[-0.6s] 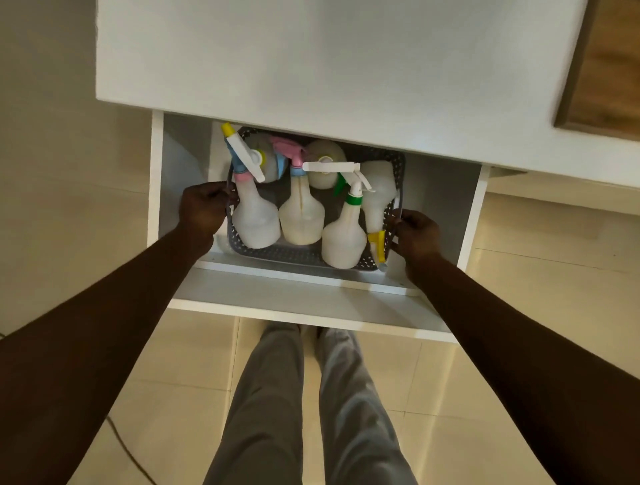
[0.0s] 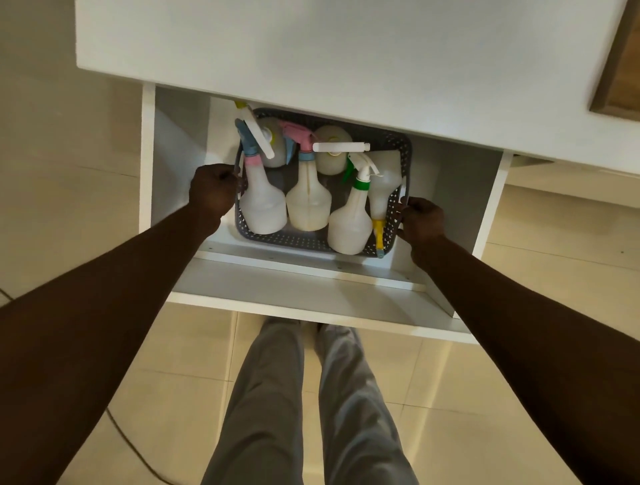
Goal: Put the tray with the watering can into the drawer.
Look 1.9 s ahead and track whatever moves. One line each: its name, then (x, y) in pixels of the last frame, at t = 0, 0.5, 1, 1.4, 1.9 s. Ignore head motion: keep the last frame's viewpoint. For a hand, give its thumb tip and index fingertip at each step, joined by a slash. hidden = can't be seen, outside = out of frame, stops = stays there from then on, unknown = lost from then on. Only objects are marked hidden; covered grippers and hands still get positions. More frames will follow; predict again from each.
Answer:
white drawer: (320, 225) (320, 225) (317, 217) (322, 177) (331, 135)
left hand: (236, 181)/(245, 175) (133, 270)/(89, 251) (132, 267)/(98, 283) (115, 167)/(114, 179) (120, 64)/(120, 77)
right hand: (402, 211)/(401, 201) (478, 311)/(497, 294) (483, 309)/(480, 310) (507, 225)/(513, 223) (544, 158)/(536, 160)

